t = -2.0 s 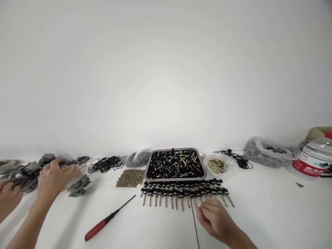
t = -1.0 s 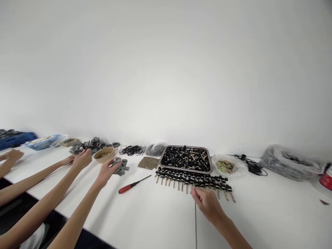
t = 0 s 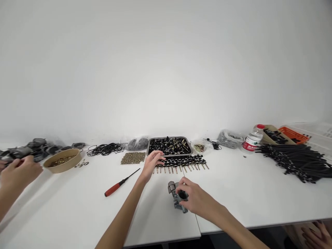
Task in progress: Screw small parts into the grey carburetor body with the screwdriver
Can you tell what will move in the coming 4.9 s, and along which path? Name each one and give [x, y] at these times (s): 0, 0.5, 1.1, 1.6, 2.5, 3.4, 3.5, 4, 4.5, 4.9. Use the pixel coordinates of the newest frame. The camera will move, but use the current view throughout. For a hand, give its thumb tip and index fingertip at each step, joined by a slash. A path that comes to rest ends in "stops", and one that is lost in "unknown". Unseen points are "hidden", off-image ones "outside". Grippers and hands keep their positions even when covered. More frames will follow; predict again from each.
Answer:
grey carburetor body: [178, 196] [171, 186] [174, 188] [174, 188] [174, 188] [173, 189] [170, 188] [170, 172] [172, 169] [172, 170]
left hand: [160, 154]/[163, 154] [155, 156]/[156, 157] [145, 154]/[145, 155] [147, 155]/[147, 155] [169, 167]/[167, 165] [156, 159]/[155, 159] [156, 159]/[155, 159] [151, 157]/[151, 154] [160, 159]/[160, 158] [168, 167]/[170, 165]
right hand: [183, 201]/[178, 197] [171, 193]/[171, 186] [193, 201]/[190, 199] [191, 183]/[190, 186] [168, 165]/[168, 164] [177, 196]/[164, 181] [174, 194]/[165, 181] [170, 163]/[168, 162] [172, 159]/[174, 163] [171, 159]/[174, 163]

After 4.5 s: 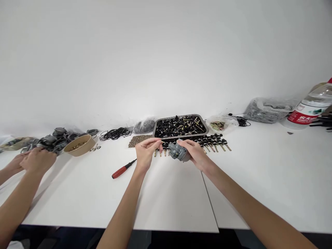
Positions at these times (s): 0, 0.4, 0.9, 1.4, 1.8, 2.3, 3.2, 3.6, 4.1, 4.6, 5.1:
grey carburetor body: [179, 151] [180, 153] [181, 151] [182, 151] [179, 149] [178, 150] [176, 170] [176, 166] stops
left hand: [161, 141]/[161, 140] [172, 150]/[174, 147] [174, 152]/[178, 151] [176, 155]/[179, 156] [178, 153]/[170, 141] [179, 157]/[174, 142] [173, 160]/[172, 162] [173, 159]/[171, 161] [171, 159]/[169, 160] [160, 148]/[159, 150] [122, 168]/[120, 167]
right hand: [177, 140]/[180, 145] [176, 141]/[181, 145] [177, 141]/[184, 145] [177, 142]/[186, 145] [176, 143]/[186, 142] [175, 145]/[184, 144] [179, 160]/[181, 165] [179, 156]/[178, 159] [175, 179]/[168, 159] [176, 176]/[172, 154] [176, 176]/[174, 155]

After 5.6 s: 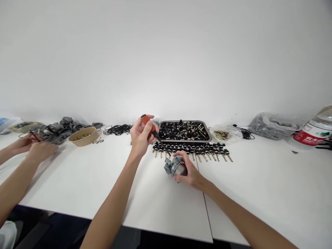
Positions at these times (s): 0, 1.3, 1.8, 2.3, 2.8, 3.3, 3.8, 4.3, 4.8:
red-handled screwdriver: [155, 133] [163, 141] [168, 141] [169, 139] stops
left hand: [151, 120]/[153, 117] [167, 134]/[167, 123] [175, 136]/[177, 127] [172, 137]/[175, 129] [173, 135]/[176, 128] [173, 134]/[177, 129] [171, 136]/[172, 131] [168, 136]/[173, 127] [171, 130]/[175, 122]

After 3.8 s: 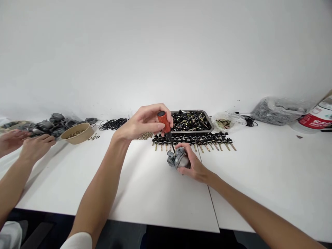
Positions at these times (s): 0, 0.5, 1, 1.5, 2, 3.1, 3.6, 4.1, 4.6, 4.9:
left hand: [171, 127]/[172, 122] [168, 128]/[172, 117] [170, 121]/[175, 112] [170, 121]/[174, 115] [173, 126]/[175, 116] [173, 124]/[176, 118] [173, 123]/[174, 117] [173, 126]/[173, 118] [173, 124]/[171, 117] [168, 122]/[172, 115]

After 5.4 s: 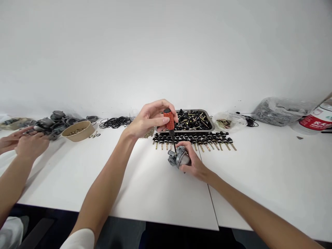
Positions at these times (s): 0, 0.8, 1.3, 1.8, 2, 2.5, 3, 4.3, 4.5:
left hand: [172, 121]/[174, 114] [170, 118]/[175, 108] [168, 117]/[172, 113] [170, 121]/[172, 113] [172, 121]/[176, 112] [172, 120]/[177, 112] [173, 120]/[175, 115] [169, 112]/[173, 110] [174, 103]/[175, 113]

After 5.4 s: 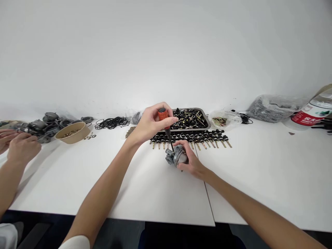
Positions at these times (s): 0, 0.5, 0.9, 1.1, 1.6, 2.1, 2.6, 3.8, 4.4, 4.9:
grey carburetor body: [177, 156] [178, 161] [178, 161] [177, 161] [172, 162] [172, 162] [183, 166] [184, 162] stops
red-handled screwdriver: [168, 129] [169, 133] [159, 137] [156, 135] [154, 136] [158, 138] [173, 132] [175, 130] [173, 130] [172, 132]
left hand: [178, 120]/[171, 117] [174, 123]/[173, 121] [155, 129]/[153, 120] [150, 127]/[153, 117] [153, 123]/[147, 119] [153, 129]/[149, 112] [175, 119]/[175, 114] [177, 115]/[179, 112] [175, 113]/[177, 112] [170, 99]/[169, 118]
right hand: [180, 167]/[177, 147] [184, 170]/[177, 149] [183, 170]/[175, 150] [182, 172]/[174, 149] [145, 112]/[141, 116] [145, 123]/[143, 123] [180, 170]/[183, 145] [181, 171]/[180, 150] stops

